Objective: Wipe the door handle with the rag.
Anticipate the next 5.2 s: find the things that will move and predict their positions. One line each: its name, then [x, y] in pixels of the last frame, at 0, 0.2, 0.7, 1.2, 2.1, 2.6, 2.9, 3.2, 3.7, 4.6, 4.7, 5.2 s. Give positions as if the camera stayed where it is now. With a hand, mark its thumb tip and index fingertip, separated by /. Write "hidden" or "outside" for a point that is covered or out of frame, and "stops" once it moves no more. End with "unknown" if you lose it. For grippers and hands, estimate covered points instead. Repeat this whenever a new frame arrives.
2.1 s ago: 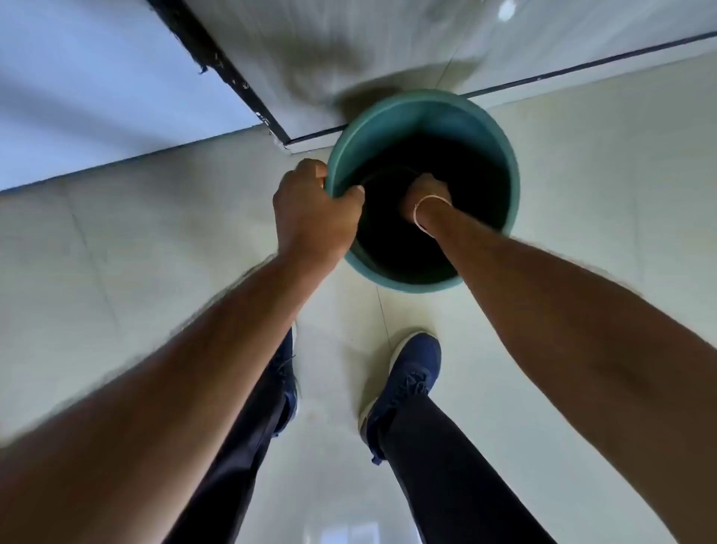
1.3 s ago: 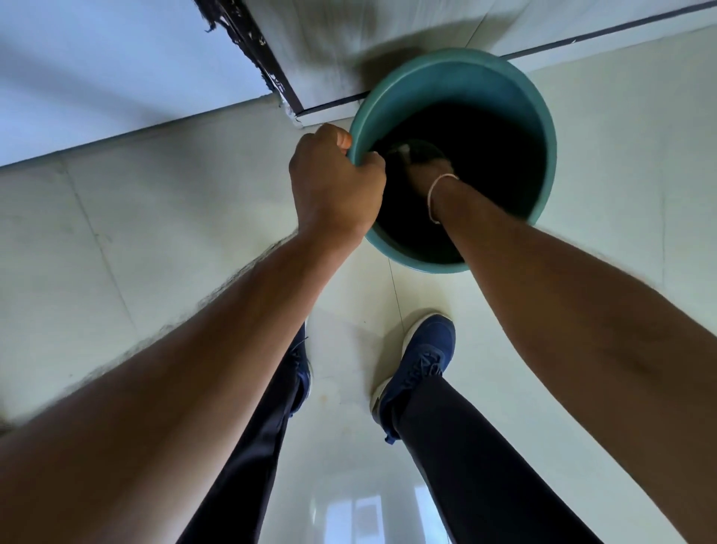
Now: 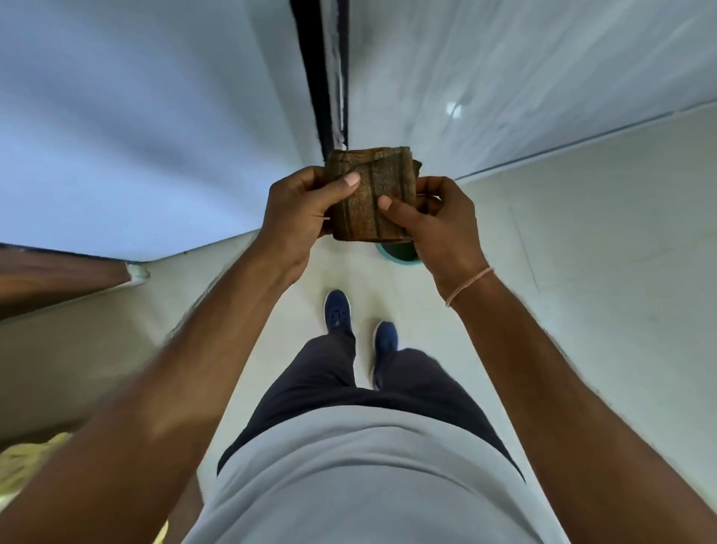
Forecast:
brown striped rag: [371, 194] [332, 198] [67, 287] outside outside outside outside outside outside outside outside outside
left hand: [355, 178]/[353, 180] [312, 180]/[311, 187] [34, 283]/[27, 285] outside outside outside outside outside outside outside outside outside
right hand: [383, 203]/[407, 192] [345, 208]/[364, 192] [77, 280]/[102, 271] outside outside outside outside outside outside outside outside outside

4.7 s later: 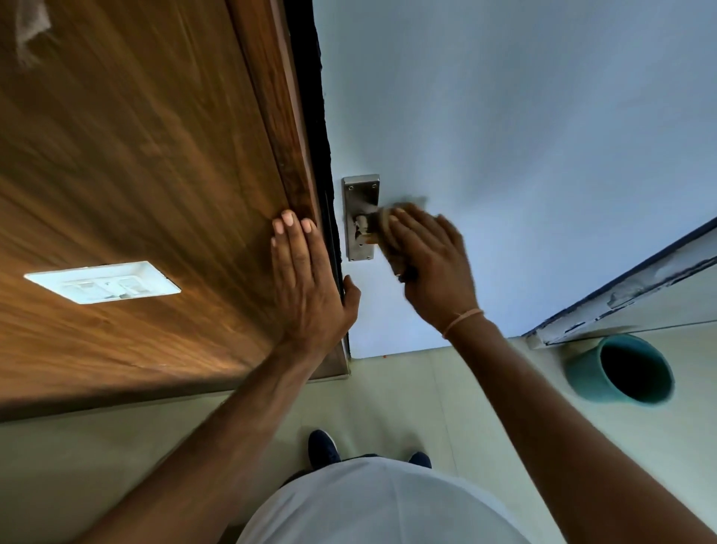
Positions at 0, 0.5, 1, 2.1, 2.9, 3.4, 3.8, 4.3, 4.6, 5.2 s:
brown striped rag: [391, 238] [408, 235] [373, 242] [405, 238] [356, 234] [359, 239] [380, 240] [412, 239] [373, 239] [439, 271]
left hand: [345, 273]/[298, 220] [343, 275]/[298, 220] [333, 277]/[298, 221] [329, 276]/[298, 221] [333, 273]/[295, 223] [335, 278]/[298, 223] [336, 281]/[299, 223] stops
right hand: [414, 263]/[398, 219] [435, 264]/[420, 216] [382, 282]/[384, 225] [426, 230]/[418, 218] [366, 238]/[360, 221] [380, 238]/[370, 220] [402, 239]/[392, 219] [438, 240]/[429, 218] [393, 244]/[387, 217] [447, 288]/[444, 262]

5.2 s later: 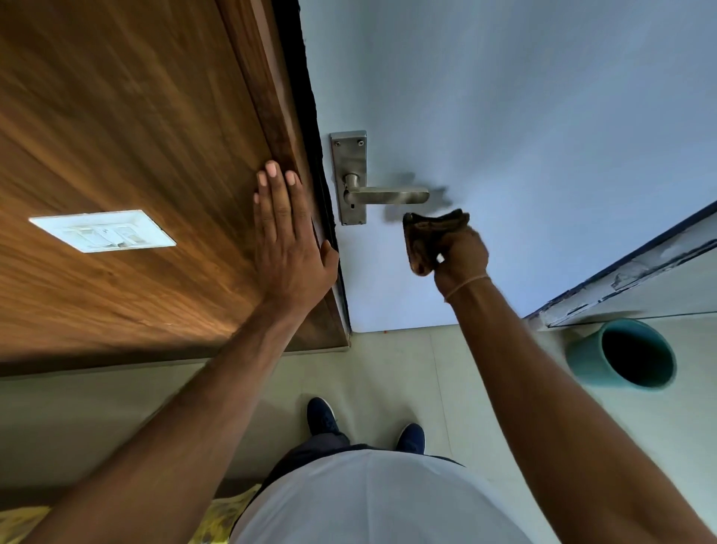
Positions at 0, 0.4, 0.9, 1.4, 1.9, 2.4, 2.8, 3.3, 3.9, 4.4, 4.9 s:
brown striped rag: [429, 236] [385, 233] [361, 201] [375, 203] [408, 194] [402, 194] [416, 191] [392, 178] [343, 192] [359, 195] [335, 195]
left hand: [325, 240]/[283, 176] [324, 238]/[283, 178] [323, 236]/[282, 178] [323, 239]/[283, 177] [325, 236]/[282, 177] [324, 239]/[282, 176] [345, 231]/[282, 177] [343, 230]/[281, 177] [338, 227]/[283, 177] [329, 225]/[280, 176] [326, 226]/[281, 176]
right hand: [435, 253]/[434, 227] [401, 228]/[384, 210] [359, 217]/[349, 196] [370, 221]/[379, 186] [392, 214]/[398, 179] [391, 207]/[400, 182] [416, 195]/[423, 174] [389, 192]/[404, 172] [363, 202]/[354, 184] [376, 200]/[371, 176] [338, 197]/[338, 207]

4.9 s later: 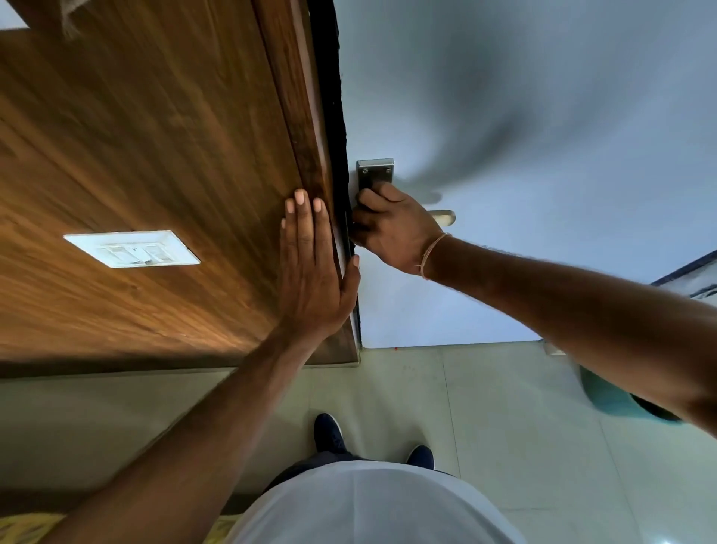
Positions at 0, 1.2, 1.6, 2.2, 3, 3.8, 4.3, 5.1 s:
brown striped rag: [358, 220] [428, 257] [383, 230] [391, 226] [412, 221] [407, 230] [377, 222] [476, 232]
right hand: [362, 222]/[361, 231] [449, 265]/[442, 259] [378, 253]/[380, 219] [380, 246]/[388, 216] [415, 240]/[429, 208] [432, 224]/[429, 221] [362, 233]/[386, 237] [464, 237]/[472, 241]

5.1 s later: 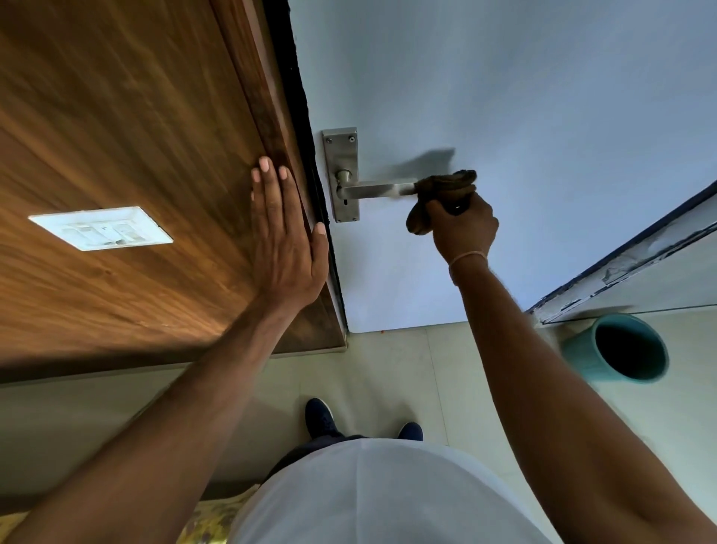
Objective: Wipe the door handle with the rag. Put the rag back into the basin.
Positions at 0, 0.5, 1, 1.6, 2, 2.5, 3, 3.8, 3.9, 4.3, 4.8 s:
brown striped rag: [440, 196] [442, 228] [493, 253] [624, 313] outside outside outside outside outside outside outside
left hand: [314, 218]/[277, 172] [397, 231]/[395, 212] [475, 218]/[478, 240] [644, 267]/[607, 287] outside outside outside outside outside outside outside
right hand: [429, 201]/[437, 206] [453, 252]/[437, 221] [502, 268]/[484, 236] [642, 351]/[636, 325] outside outside outside outside outside outside outside

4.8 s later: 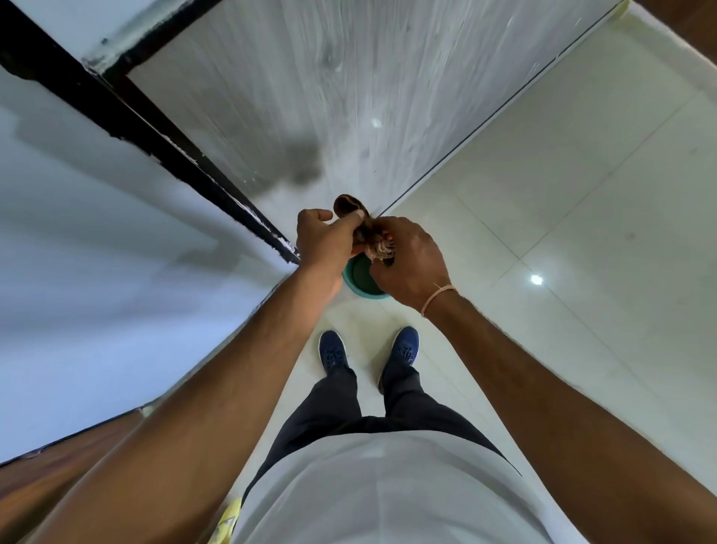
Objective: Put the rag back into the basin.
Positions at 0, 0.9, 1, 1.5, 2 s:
brown striped rag: [363, 228] [377, 256] [377, 257] [380, 238] [381, 239]
left hand: [360, 214]/[336, 217] [376, 247]/[389, 248] [373, 256]/[384, 248] [376, 243]/[378, 238] [374, 250]/[380, 244]
right hand: [377, 257]/[374, 227] [389, 242]/[388, 238] [392, 240]/[391, 237] [381, 236]/[383, 229] [373, 233]/[379, 235]

